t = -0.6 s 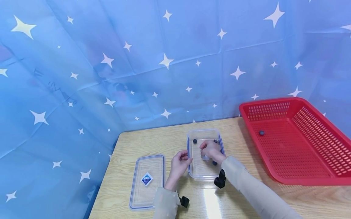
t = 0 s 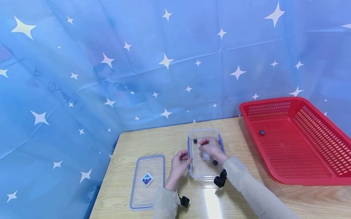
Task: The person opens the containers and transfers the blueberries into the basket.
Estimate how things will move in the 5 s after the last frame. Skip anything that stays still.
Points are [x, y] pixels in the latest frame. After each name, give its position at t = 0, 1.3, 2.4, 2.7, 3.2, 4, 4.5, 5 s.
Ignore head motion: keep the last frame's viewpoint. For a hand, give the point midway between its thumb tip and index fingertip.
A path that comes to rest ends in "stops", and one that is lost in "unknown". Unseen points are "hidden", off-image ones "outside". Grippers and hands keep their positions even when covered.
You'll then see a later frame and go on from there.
dark blueberry: hidden [211, 134] [240, 127] [248, 127] [265, 125] [288, 123] [291, 124] [271, 145]
right hand: [205, 146] [216, 131] [245, 124] [254, 123] [271, 122] [295, 120] [299, 120] [300, 120]

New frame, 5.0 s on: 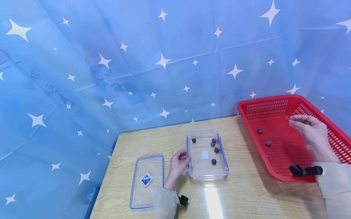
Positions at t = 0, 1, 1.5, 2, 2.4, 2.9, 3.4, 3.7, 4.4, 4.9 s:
dark blueberry: [214, 161] [214, 161] [214, 161] [214, 161] [214, 161] [214, 161] [214, 161] [211, 162] [205, 162] [194, 162]
right hand: [297, 118] [267, 119] [245, 125] [228, 137] [217, 146] [211, 150] [209, 153] [209, 157] [212, 160] [201, 162]

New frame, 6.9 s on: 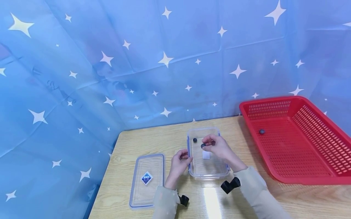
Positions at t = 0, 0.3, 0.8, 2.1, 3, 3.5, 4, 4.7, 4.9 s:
dark blueberry: [203, 146] [210, 141] [229, 133] [285, 121] [292, 122] [270, 151] hidden hidden hidden
right hand: [207, 145] [215, 140] [235, 131] [289, 119] [297, 120] [295, 119] [280, 119] [248, 123] [239, 126]

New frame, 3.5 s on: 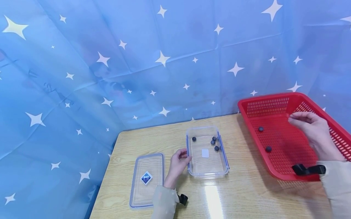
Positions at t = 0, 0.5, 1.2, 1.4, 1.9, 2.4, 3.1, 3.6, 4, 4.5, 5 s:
right hand: [293, 116] [278, 116] [246, 121] [237, 125] [221, 131] [212, 135] [200, 133] [198, 134] [198, 135] [198, 138] [196, 140]

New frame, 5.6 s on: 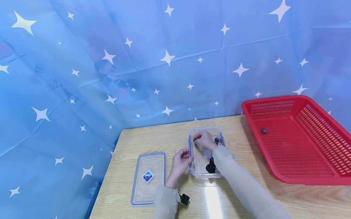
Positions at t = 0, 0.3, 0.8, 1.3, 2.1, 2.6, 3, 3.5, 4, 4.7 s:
dark blueberry: [195, 141] [196, 136] [199, 128] [207, 125] [223, 122] [238, 123] [257, 123] [282, 126] [299, 121] [299, 111]
right hand: [199, 140] [200, 136] [203, 127] [211, 125] [227, 121] [242, 121] [262, 122] [288, 125] [303, 121] [302, 111]

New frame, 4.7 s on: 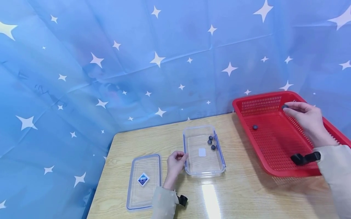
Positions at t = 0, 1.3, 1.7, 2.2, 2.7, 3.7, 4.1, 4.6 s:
dark blueberry: [285, 107] [266, 128] stops
right hand: [289, 107] [288, 107] [278, 107] [261, 113] [242, 121] [209, 140] stops

